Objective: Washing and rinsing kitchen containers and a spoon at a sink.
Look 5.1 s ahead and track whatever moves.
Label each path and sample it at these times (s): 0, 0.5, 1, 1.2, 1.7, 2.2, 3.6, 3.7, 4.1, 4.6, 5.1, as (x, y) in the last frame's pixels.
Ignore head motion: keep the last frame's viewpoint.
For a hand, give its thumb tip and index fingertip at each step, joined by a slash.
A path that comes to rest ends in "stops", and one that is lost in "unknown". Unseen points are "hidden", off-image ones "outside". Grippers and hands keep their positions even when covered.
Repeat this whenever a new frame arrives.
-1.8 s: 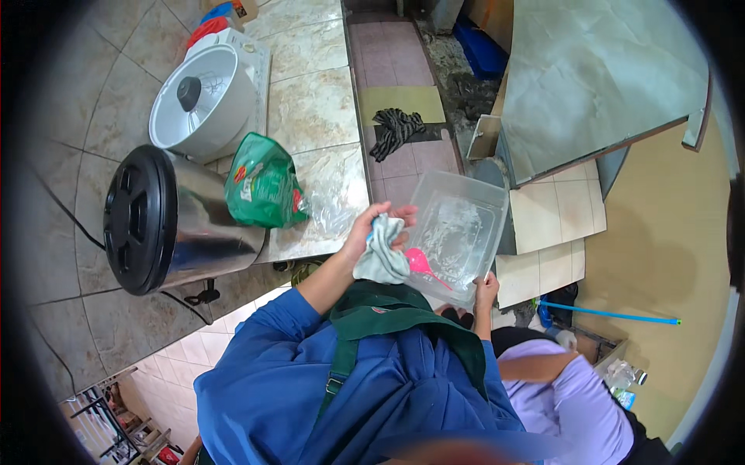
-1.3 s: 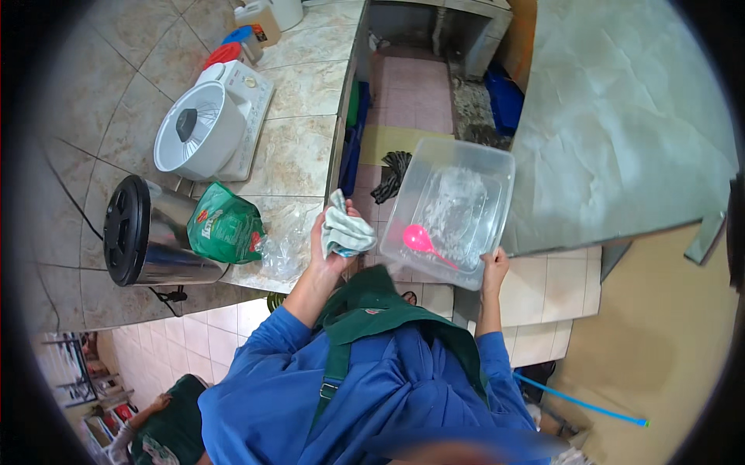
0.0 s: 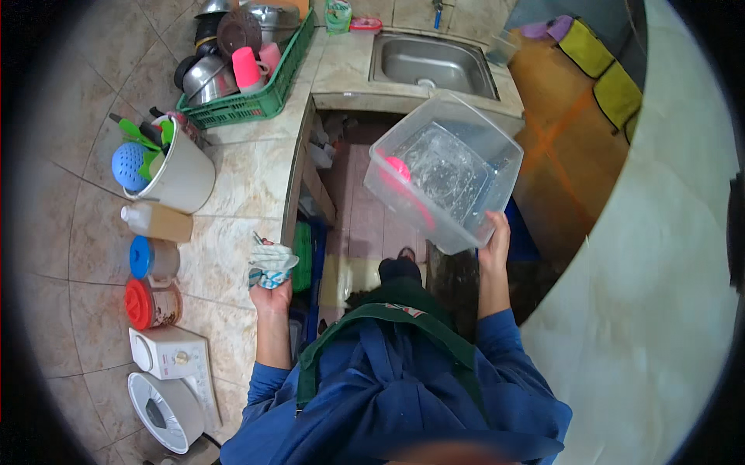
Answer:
clear plastic container: (443, 172) (436, 77) stops
pink plastic spoon: (404, 180) (411, 74) (426, 59) stops
blue and white striped cloth: (271, 263) (346, 74) outside outside (431, 7) (454, 23) (442, 6) (442, 5) (447, 6) (449, 8) (457, 16)
left hand: (252, 258)/(259, 243) (333, 71)/(338, 61) outside outside outside/(430, 3) (454, 13)/(446, 19) (441, 6)/(442, 10) (441, 6)/(446, 8) (443, 6)/(454, 12) (451, 6)/(455, 11) (454, 9)/(458, 12)
right hand: (492, 210)/(490, 201) (478, 40)/(479, 46) (445, 19)/(443, 25) outside/(453, 6) outside outside (446, 6)/(446, 3) (445, 4)/(446, 2) (449, 3)/(450, 4) (445, 4)/(446, 7) (462, 9)/(455, 9)

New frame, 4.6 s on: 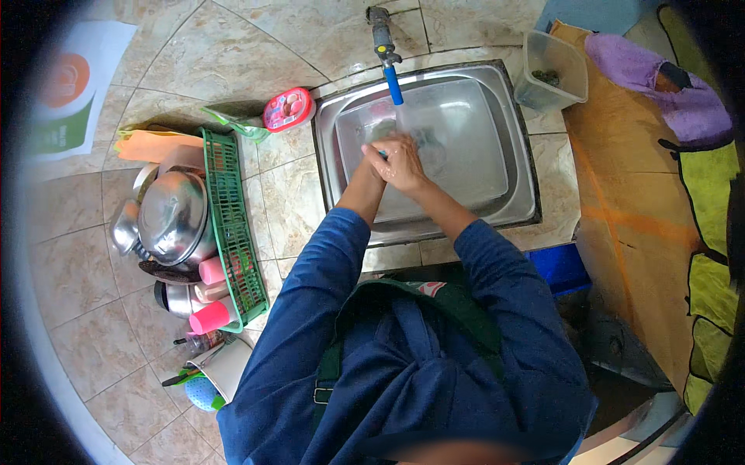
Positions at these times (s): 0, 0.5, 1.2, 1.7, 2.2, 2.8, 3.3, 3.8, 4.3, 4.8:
blue and white striped cloth: (390, 144) (419, 136) (391, 136) (394, 138) (414, 150) (407, 143) (439, 147) (405, 150) (407, 146) (406, 165)
left hand: (393, 129)/(408, 139) (405, 113)/(418, 115) (406, 129)/(419, 129) (410, 155)/(408, 150) (408, 119)/(412, 117) (402, 137)/(412, 141) (387, 135)/(405, 136) (407, 135)/(419, 137) (390, 133)/(398, 129) (398, 140)/(416, 147)
right hand: (376, 142)/(382, 140) (426, 100)/(410, 103) (396, 132)/(399, 129) (390, 126)/(393, 130) (417, 111)/(415, 104) (393, 144)/(394, 147) (401, 140)/(406, 134) (410, 137)/(411, 132) (417, 138)/(411, 145) (398, 130)/(400, 133)

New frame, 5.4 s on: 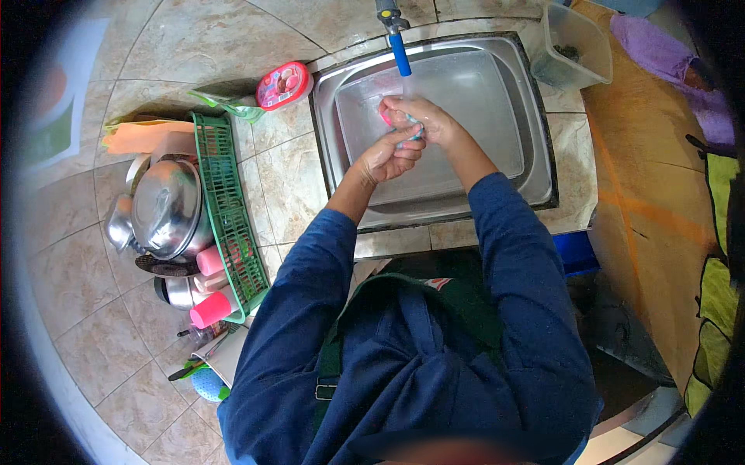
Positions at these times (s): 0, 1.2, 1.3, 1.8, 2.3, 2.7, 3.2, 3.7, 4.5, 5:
blue and white striped cloth: (413, 129) (385, 123) (391, 120) (385, 105) (424, 109) (401, 125) (427, 123) (419, 130) (406, 142) (409, 128)
left hand: (416, 126)/(417, 135) (368, 116)/(378, 110) (384, 115)/(383, 110) (402, 105)/(394, 108) (386, 89)/(380, 86) (408, 98)/(431, 102) (444, 122)/(448, 119) (431, 142)/(423, 145) (394, 128)/(387, 113) (398, 110)/(404, 114)
right hand: (388, 100)/(379, 110) (407, 125)/(408, 109) (409, 125)/(412, 107) (400, 131)/(410, 83) (451, 100)/(448, 90) (405, 127)/(405, 119) (431, 110)/(408, 96) (385, 112)/(385, 119) (400, 115)/(392, 113) (419, 84)/(412, 80)

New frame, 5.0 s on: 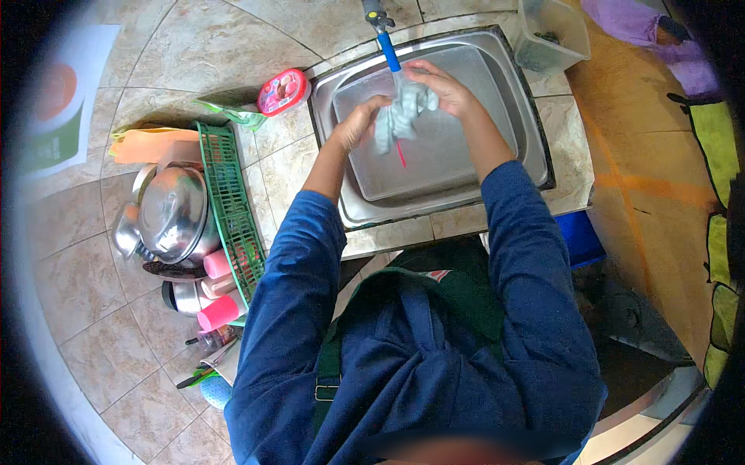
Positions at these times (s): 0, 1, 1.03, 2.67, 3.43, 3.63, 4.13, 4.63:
blue and white striped cloth: (403, 113) (398, 105) (400, 105) (396, 125) (422, 113) (420, 113) (413, 113) (390, 133)
left hand: (392, 95)/(398, 101) (377, 86)/(376, 83) (378, 85)/(377, 83) (405, 131)/(405, 120) (398, 108)/(414, 109) (406, 114)/(416, 119) (408, 102)/(408, 97) (394, 113)/(408, 116)
right hand: (409, 71)/(403, 69) (411, 92)/(405, 101) (411, 94)/(406, 103) (365, 145)/(369, 135) (387, 112)/(391, 108) (378, 128)/(381, 124) (411, 84)/(407, 84) (387, 119)/(392, 122)

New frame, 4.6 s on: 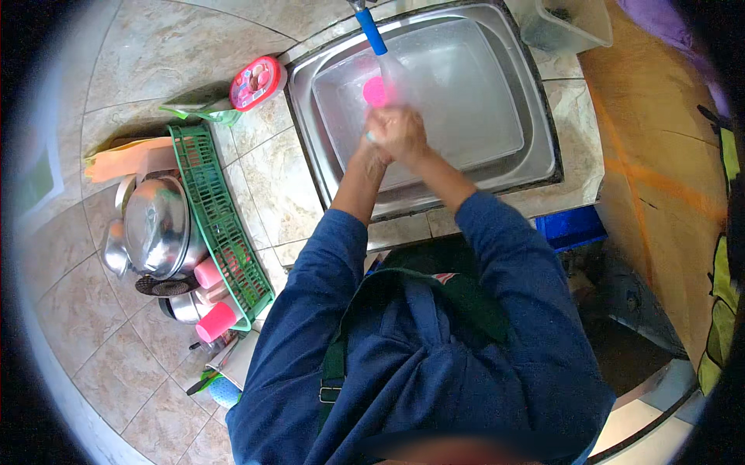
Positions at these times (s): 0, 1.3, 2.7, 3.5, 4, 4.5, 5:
blue and white striped cloth: (372, 136) (379, 132) (314, 164) (200, 328) (216, 296) (369, 194) (366, 151)
tap handle: (348, 1) (348, 1) (348, 1) (342, 24) (345, 1) stops
left hand: (376, 109)/(393, 112) (376, 128)/(391, 124) (304, 178)/(315, 156) (175, 327)/(178, 300) (183, 296)/(202, 260) (176, 274)/(182, 234) (175, 250)/(197, 186)
right hand: (366, 123)/(374, 124) (382, 95)/(350, 95) (324, 121)/(342, 117) (237, 129)/(287, 106) (210, 297)/(207, 276) (380, 163)/(372, 151) (396, 125)/(388, 117)

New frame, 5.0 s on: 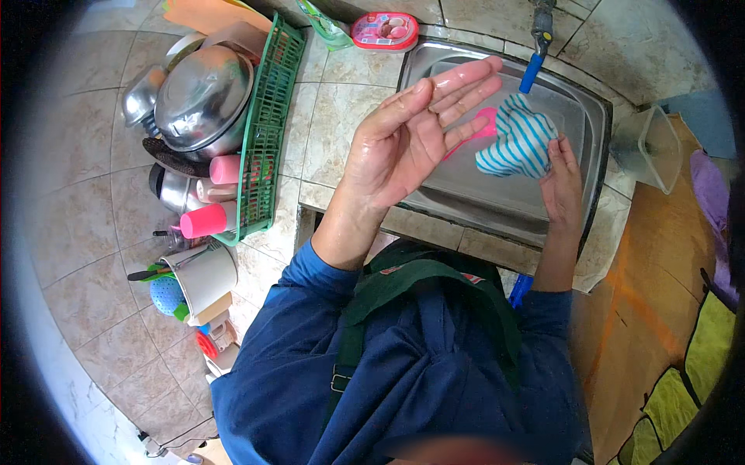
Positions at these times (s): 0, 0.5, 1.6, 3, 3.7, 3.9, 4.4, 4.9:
blue and white striped cloth: (517, 139) (484, 159) (538, 175) hidden (477, 160) (531, 207) (518, 300) (503, 365)
left hand: (425, 76)/(481, 60) (489, 121)/(509, 140) (545, 201)/(544, 193) (503, 152)/(500, 161) (428, 144)/(450, 123) (413, 143)/(431, 135) (418, 295)/(456, 244) (410, 361)/(423, 345)
right hand: (555, 140)/(545, 131) (508, 168)/(510, 164) (545, 127)/(542, 116) (478, 109)/(479, 117) (511, 137)/(506, 143) (586, 213)/(566, 201) (587, 327)/(578, 293) (539, 376)/(542, 351)

